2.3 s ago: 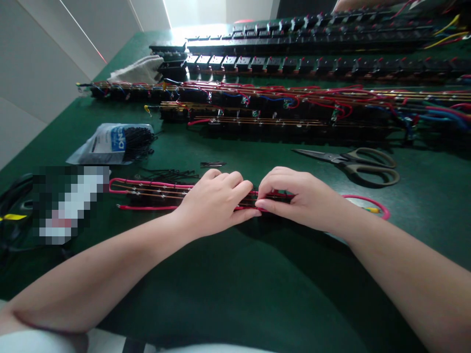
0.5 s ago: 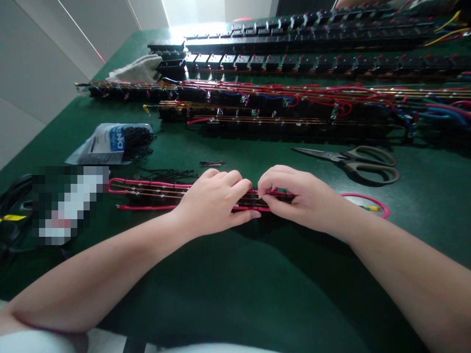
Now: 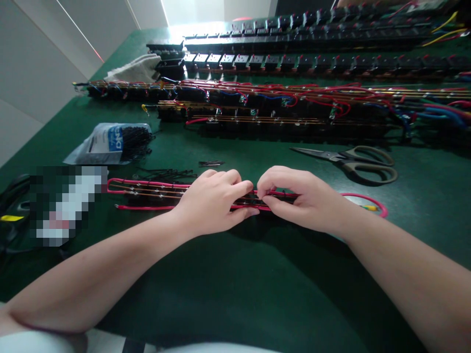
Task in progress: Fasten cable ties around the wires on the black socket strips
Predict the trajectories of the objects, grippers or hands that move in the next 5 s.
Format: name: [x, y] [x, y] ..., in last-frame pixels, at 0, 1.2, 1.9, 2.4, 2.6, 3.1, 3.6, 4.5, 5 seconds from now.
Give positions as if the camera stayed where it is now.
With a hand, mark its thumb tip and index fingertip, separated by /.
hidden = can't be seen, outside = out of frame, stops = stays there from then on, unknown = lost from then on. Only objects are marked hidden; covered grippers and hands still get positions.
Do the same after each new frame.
right hand: [264, 198]/[264, 203] [259, 197]/[258, 200] [259, 201]/[258, 202] [258, 203]/[257, 205] [258, 202]/[257, 204] [260, 196]/[260, 200] [258, 199]/[258, 202] [259, 203]/[259, 206] [256, 204]/[255, 205]

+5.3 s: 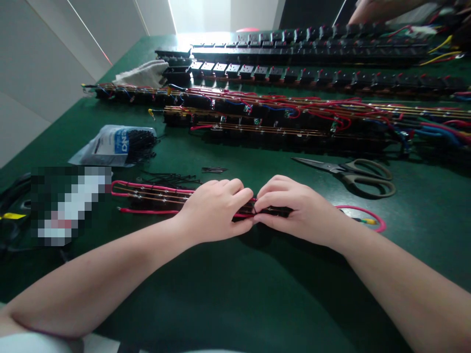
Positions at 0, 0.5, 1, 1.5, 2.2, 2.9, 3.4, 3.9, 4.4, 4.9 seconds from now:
left hand: [253, 215]/[247, 201] [255, 211]/[251, 209] [259, 224]/[254, 226] [255, 214]/[253, 216] [257, 230]/[250, 233] [259, 230]/[246, 236] [258, 231]/[254, 235] [258, 240]/[254, 237] [254, 233]/[251, 233] [255, 233]/[251, 239]
right hand: [257, 215]/[255, 216] [258, 216]/[260, 219] [260, 219]/[260, 220] stops

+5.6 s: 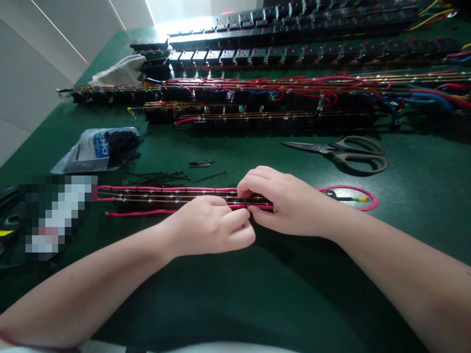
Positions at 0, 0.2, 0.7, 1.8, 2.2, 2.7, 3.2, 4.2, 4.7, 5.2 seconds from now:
black cable tie: [247, 206] [246, 207] [246, 207] [247, 208] [247, 210] [247, 210] [246, 211] [225, 216] stops
left hand: [240, 220]/[238, 225] [241, 222]/[238, 228] [240, 220]/[242, 223] [244, 219]/[243, 220] [246, 223]/[242, 224] [247, 224]/[240, 227] [246, 224]/[240, 226] [213, 212]/[213, 191] [198, 204]/[207, 193] [183, 201]/[210, 187]

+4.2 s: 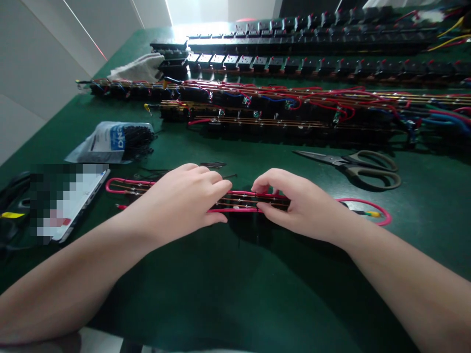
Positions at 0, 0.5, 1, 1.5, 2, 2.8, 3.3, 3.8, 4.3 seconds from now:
black socket strip with red wires: [245, 202] [245, 202] [246, 201] [247, 202] [247, 202] [252, 203] [262, 205] stops
left hand: [223, 214]/[224, 193] [209, 205]/[218, 195] [195, 200]/[220, 189] [166, 193]/[193, 178] [193, 206]/[194, 193] [222, 208]/[221, 195] [241, 212]/[232, 202] [248, 213]/[235, 201] [228, 177]/[232, 182]
right hand: [261, 203]/[254, 198] [254, 209]/[251, 199] stops

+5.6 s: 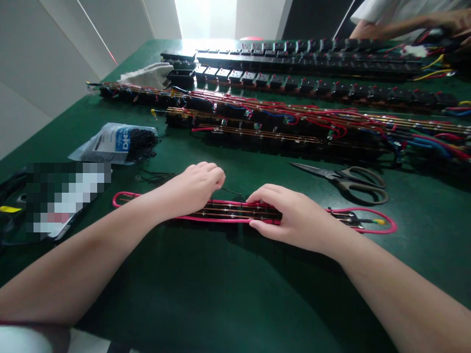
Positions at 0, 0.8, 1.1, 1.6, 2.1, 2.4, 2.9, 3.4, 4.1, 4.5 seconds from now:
black socket strip with red wires: [254, 213] [252, 214] [253, 213] [252, 213] [264, 220] stops
black cable tie: [229, 190] [247, 198] [262, 192] [274, 186] [285, 183] [277, 188] [272, 188] [267, 193] [267, 196] [265, 199]
left hand: [214, 183]/[216, 190] [237, 197]/[241, 202] [246, 226]/[251, 196] [236, 222]/[245, 197] [244, 223]/[254, 206] [248, 227]/[246, 215] [248, 225]/[258, 207] [249, 225]/[260, 207] [247, 225]/[242, 217] [247, 223]/[240, 221]
right hand: [251, 220]/[246, 208] [252, 203]/[242, 204] [267, 186]/[257, 193] [271, 176]/[261, 189] [289, 171]/[268, 186] [275, 177]/[260, 191] [269, 179]/[255, 186] [269, 176]/[261, 180] [271, 172]/[261, 180] [265, 179]/[256, 183]

